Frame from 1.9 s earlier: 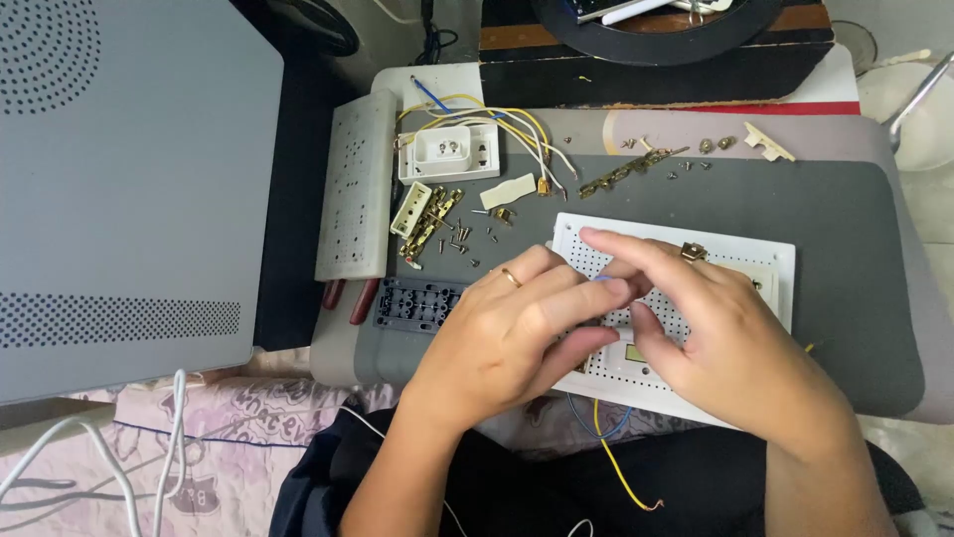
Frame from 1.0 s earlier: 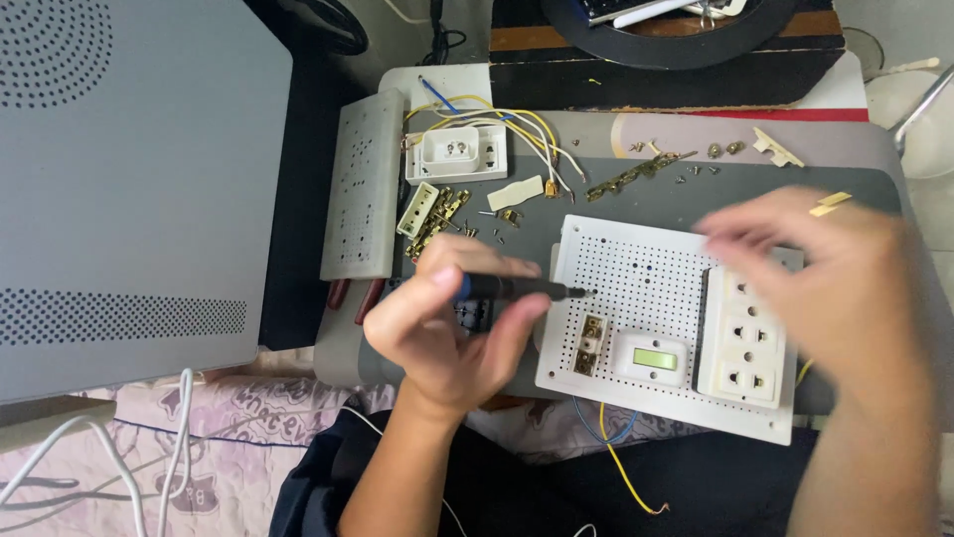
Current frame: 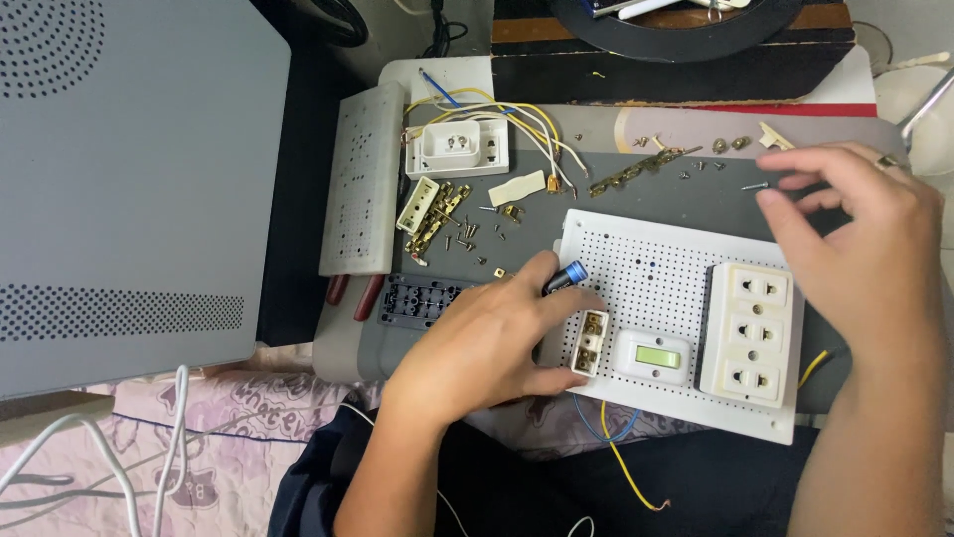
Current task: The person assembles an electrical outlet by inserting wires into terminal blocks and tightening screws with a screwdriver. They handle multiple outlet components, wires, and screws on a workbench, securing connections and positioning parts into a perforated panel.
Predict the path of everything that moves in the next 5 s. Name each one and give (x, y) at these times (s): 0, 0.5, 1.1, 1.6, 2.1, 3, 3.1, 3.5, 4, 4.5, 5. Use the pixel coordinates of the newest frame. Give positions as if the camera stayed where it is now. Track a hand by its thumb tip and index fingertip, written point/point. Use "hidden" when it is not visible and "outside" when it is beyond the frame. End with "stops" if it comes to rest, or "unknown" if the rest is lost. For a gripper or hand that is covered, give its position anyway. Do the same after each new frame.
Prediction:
black screwdriver with blue cap: (560, 280) (578, 279) (542, 264) (540, 257) (535, 255) (547, 265) (554, 271) (538, 249) (513, 218) (389, 221) (412, 187)
white perforated panel with switch and sockets: (674, 325) (675, 317) (702, 295) (693, 297) (668, 310) (666, 318) (665, 319) (668, 316) (663, 305) stops
cream terminal block housing: (589, 342) (582, 339) (562, 322) (562, 321) (555, 312) (561, 322) (564, 327) (557, 315) (540, 282) (487, 263) (492, 237)
blue wire: (614, 433) hidden hidden hidden hidden hidden hidden hidden (567, 369) (582, 327) (610, 314)
left hand: (575, 385)/(595, 307) (566, 374)/(588, 312) (529, 352)/(555, 296) (540, 350)/(565, 288) (534, 351)/(562, 288) (535, 347)/(580, 290) (527, 345)/(585, 299) (537, 346)/(568, 286) (557, 329)/(536, 250) (536, 325)/(440, 224) (533, 269)/(464, 216)
right hand: (774, 195)/(766, 164) (638, 419)/(611, 297) (641, 378)/(646, 328) (647, 393)/(646, 336) (638, 385)/(591, 331) (594, 310)/(586, 287) (605, 304)/(591, 292) (596, 323)/(603, 289) (557, 354)/(553, 330) (591, 343)/(575, 345) (635, 355)/(612, 344)

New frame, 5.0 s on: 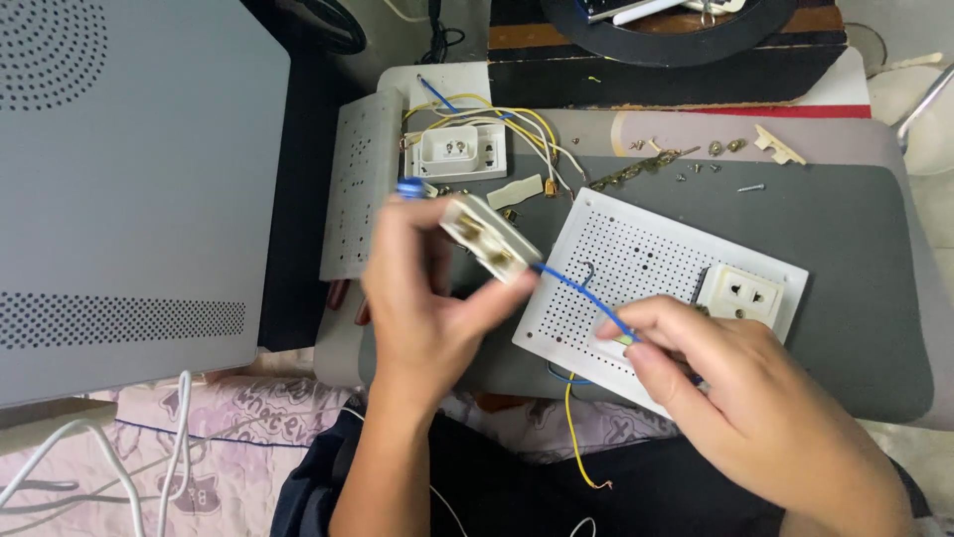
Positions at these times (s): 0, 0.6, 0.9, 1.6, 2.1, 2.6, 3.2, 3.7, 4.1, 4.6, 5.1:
black screwdriver with blue cap: (411, 191) (481, 210) (491, 198) (361, 177) (388, 181) (406, 182) (554, 238) (558, 245) (522, 236) (503, 230) (568, 244)
cream terminal block housing: (490, 239) (556, 261) (556, 250) (435, 217) (456, 227) (469, 236) (580, 311) (584, 321) (549, 320) (540, 310) (616, 306)
blue wire: (608, 313) (623, 323) (612, 318) (611, 269) (634, 256) (661, 207) (676, 196) (518, 126) (430, 87) (479, 117) (479, 117)
blue wire: (587, 274) (587, 274) (587, 274) (587, 274) (587, 274) (608, 268) (604, 279) (487, 164) (419, 96) (517, 121) (517, 121)
left hand: (532, 270)/(464, 219) (597, 287)/(527, 246) (592, 273)/(532, 245) (464, 235)/(408, 216) (484, 251)/(426, 228) (497, 263)/(442, 229) (598, 357)/(561, 283) (597, 368)/(553, 295) (564, 372)/(536, 288) (555, 356)/(524, 278) (617, 339)/(605, 260)
right hand: (634, 354)/(611, 344) (633, 343)/(640, 353) (633, 350)/(619, 349) (584, 286)/(589, 256) (601, 302)/(607, 251) (665, 232)/(667, 241) (674, 214)/(658, 229) unknown

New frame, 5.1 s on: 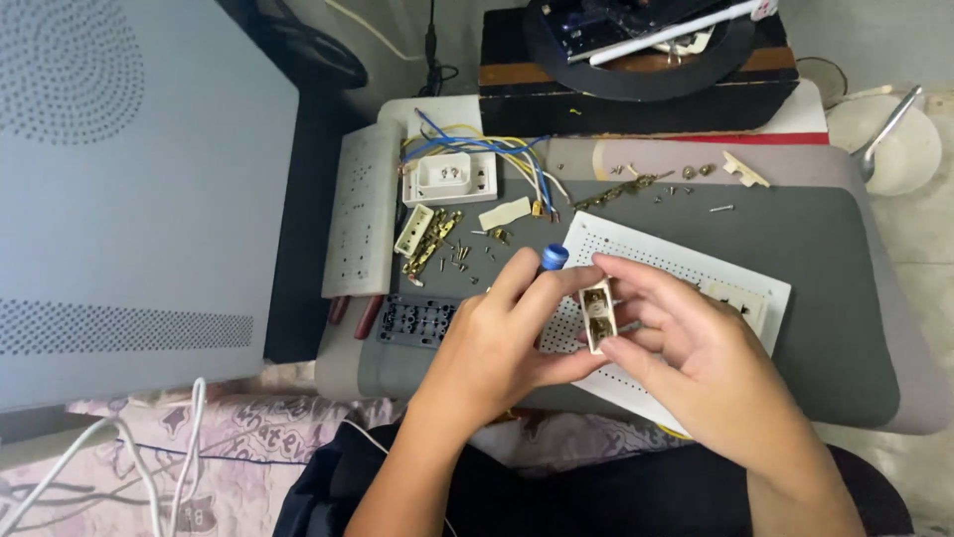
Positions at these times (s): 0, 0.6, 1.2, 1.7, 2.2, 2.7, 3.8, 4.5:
black screwdriver with blue cap: (553, 260) (542, 259) (518, 297) (523, 299) (585, 295) (589, 306) stops
cream terminal block housing: (598, 316) (629, 293) (640, 306) (635, 312) (689, 286) (687, 280) (667, 285) (667, 286)
left hand: (599, 346)/(586, 274) (590, 350)/(587, 267) (513, 300)/(470, 266) (522, 306)/(484, 271) (561, 311)/(567, 287) (594, 331)/(585, 283) (580, 330)/(584, 299) (576, 330)/(582, 299)
right hand: (606, 344)/(596, 263) (621, 316)/(609, 260) (612, 321)/(614, 289) (615, 324)/(601, 282) (689, 301)/(663, 250) (691, 291)/(654, 253) (672, 296)/(630, 261) (670, 294)/(642, 255)

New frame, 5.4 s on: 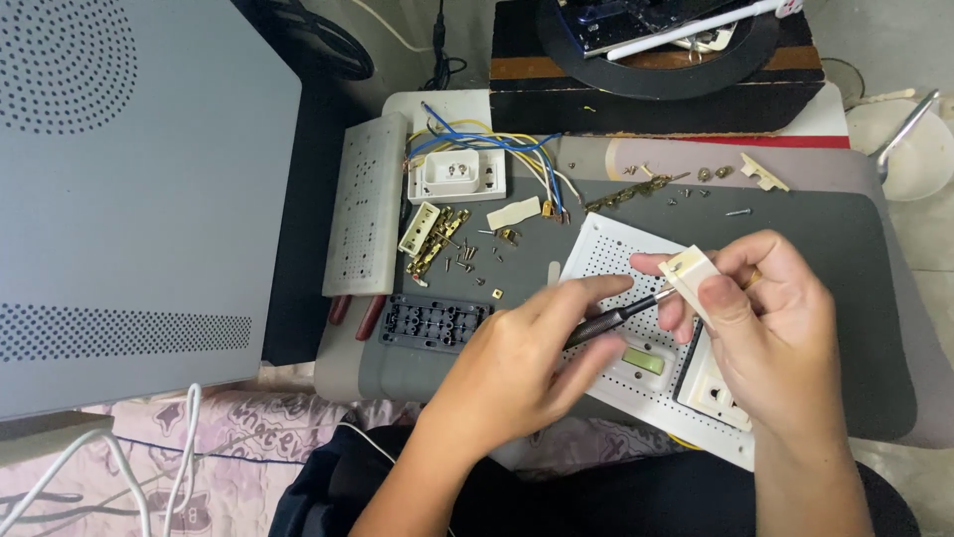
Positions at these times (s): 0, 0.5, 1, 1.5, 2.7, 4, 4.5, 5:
black screwdriver with blue cap: (599, 324) (608, 320) (612, 319) (609, 321) (621, 322) (608, 319) (511, 264) (563, 296)
cream terminal block housing: (696, 283) (693, 281) (696, 279) (692, 281) (695, 286) (715, 296) (708, 292) (788, 282)
left hand: (606, 337)/(617, 296) (608, 339)/(618, 306) (607, 337)/(621, 308) (611, 343)/(619, 306) (617, 344)/(626, 315) (600, 325)/(622, 314) (519, 288)/(518, 268) (557, 307)/(542, 301)
right hand: (705, 274)/(717, 288) (713, 267)/(719, 290) (717, 264)/(721, 283) (710, 263)/(708, 278) (691, 276)/(727, 286) (709, 308)/(750, 288) (668, 289)/(689, 282) (794, 230)/(808, 263)

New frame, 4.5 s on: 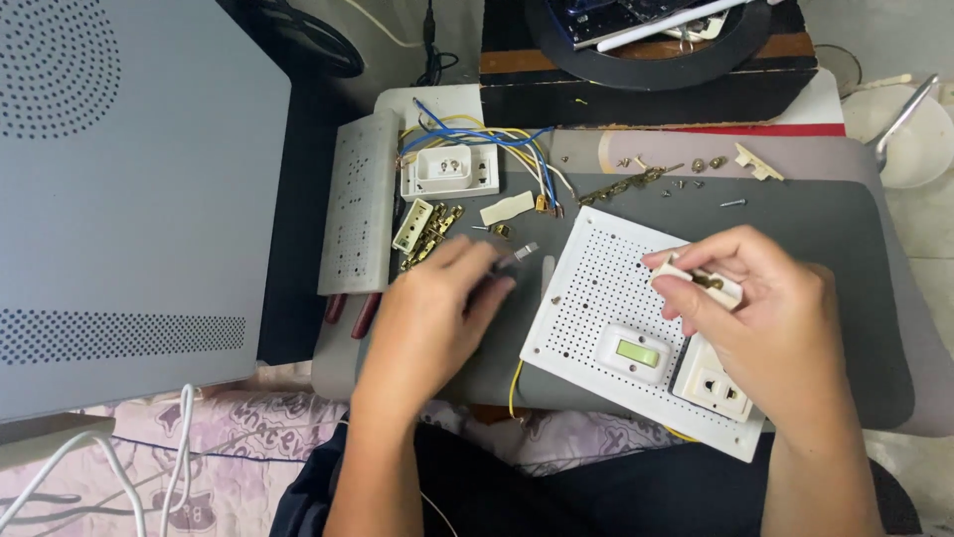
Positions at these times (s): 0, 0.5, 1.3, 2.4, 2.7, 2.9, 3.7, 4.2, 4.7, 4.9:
black screwdriver with blue cap: (502, 261) (556, 291) (688, 193) (694, 241) (616, 249) (590, 285) (603, 277) (643, 290) (648, 280) (648, 280)
cream terminal block housing: (699, 285) (779, 273) (803, 242) (719, 226) (653, 231) (626, 264) (708, 237) (692, 243) stops
brass contact clip: hidden hidden hidden (767, 215) (785, 206) (746, 216) stops
left hand: (511, 284)/(509, 264) (550, 302)/(535, 297) (688, 197)/(680, 184) (685, 261)/(731, 184) (641, 274)/(663, 190) (625, 303)/(631, 218) (588, 314)/(612, 249) (606, 316)/(606, 305) (608, 313)/(625, 290) (608, 310)/(625, 293)
right hand: (660, 283)/(680, 276) (785, 221)/(799, 254) (825, 222)/(808, 192) (785, 214)/(777, 202) (786, 214)/(800, 192) (759, 216)/(767, 200) (737, 245)/(679, 198) (719, 247)/(673, 190) (717, 246)/(679, 187) (718, 246)/(681, 185)

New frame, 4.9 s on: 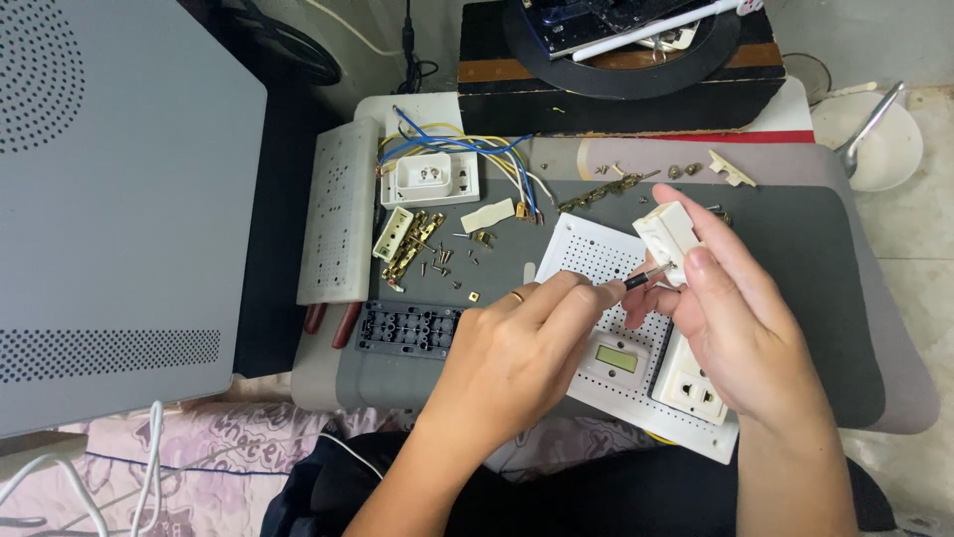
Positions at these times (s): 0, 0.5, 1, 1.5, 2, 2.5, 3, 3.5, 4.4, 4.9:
black screwdriver with blue cap: (626, 283) (619, 288) (612, 297) (619, 288) (627, 285) (611, 297) (601, 302) (596, 302) (591, 300) (584, 299)
left hand: (587, 313)/(604, 296) (596, 296)/(610, 297) (600, 312)/(609, 288) (597, 310)/(606, 296) (584, 310)/(609, 286) (600, 317)/(599, 302) (590, 310)/(599, 276) (584, 308)/(597, 280) (582, 306)/(588, 283) (575, 313)/(580, 279)
right hand: (693, 249)/(658, 189) (690, 249)/(664, 189) (694, 250)/(665, 186) (701, 248)/(672, 184) (687, 249)/(658, 189) (689, 253)/(659, 193) (682, 252)/(655, 194) (675, 255)/(645, 196) stops

